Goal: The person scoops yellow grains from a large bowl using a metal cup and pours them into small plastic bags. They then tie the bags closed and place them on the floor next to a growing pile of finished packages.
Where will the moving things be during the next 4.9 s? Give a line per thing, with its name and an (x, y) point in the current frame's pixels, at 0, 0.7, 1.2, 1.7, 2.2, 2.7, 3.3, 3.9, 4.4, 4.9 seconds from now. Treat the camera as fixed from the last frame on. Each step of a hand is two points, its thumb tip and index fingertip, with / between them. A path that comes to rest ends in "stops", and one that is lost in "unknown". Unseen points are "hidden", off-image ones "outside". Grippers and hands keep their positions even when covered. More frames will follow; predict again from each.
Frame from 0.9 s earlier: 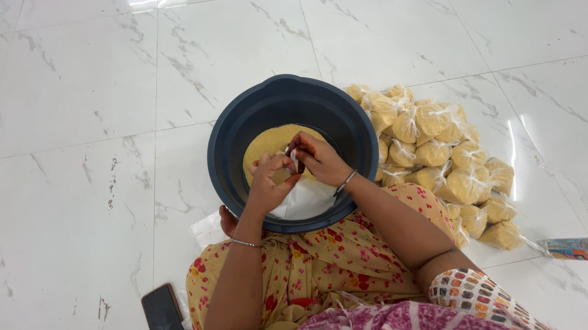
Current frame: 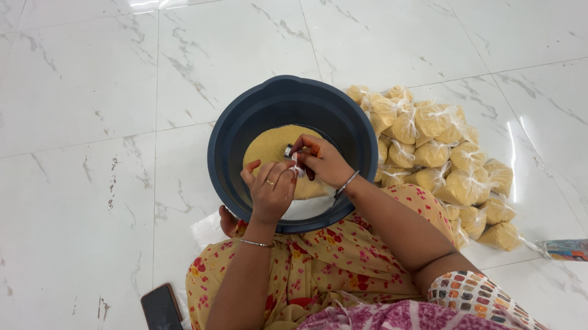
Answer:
small plastic bag of yellow grains: (306, 185) (293, 178) (290, 179) (289, 179) (289, 181) (297, 174) (309, 166) (305, 169) (393, 127) (462, 164)
left hand: (293, 169)/(292, 174) (285, 166)/(280, 170) (286, 168)/(277, 170) (280, 162)/(273, 165) (279, 157)/(275, 166) (293, 157)/(294, 162) (297, 161)/(300, 166) (302, 161)/(295, 144) (305, 170)/(308, 166) (279, 153)/(283, 151)
right hand: (297, 155)/(294, 155) (289, 167)/(285, 146) (293, 164)/(292, 152) (292, 167)/(286, 155) (289, 167)/(286, 159) (295, 151)/(296, 150) (313, 147)/(315, 146) (302, 154)/(302, 154) (416, 108)/(415, 108) (464, 145)/(474, 142)

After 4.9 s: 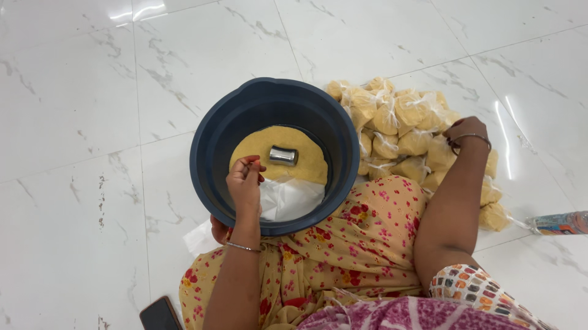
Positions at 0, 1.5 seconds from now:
left hand: (257, 160)/(260, 157) (217, 162)/(218, 160)
right hand: (442, 132)/(451, 129) (286, 175)/(278, 176)

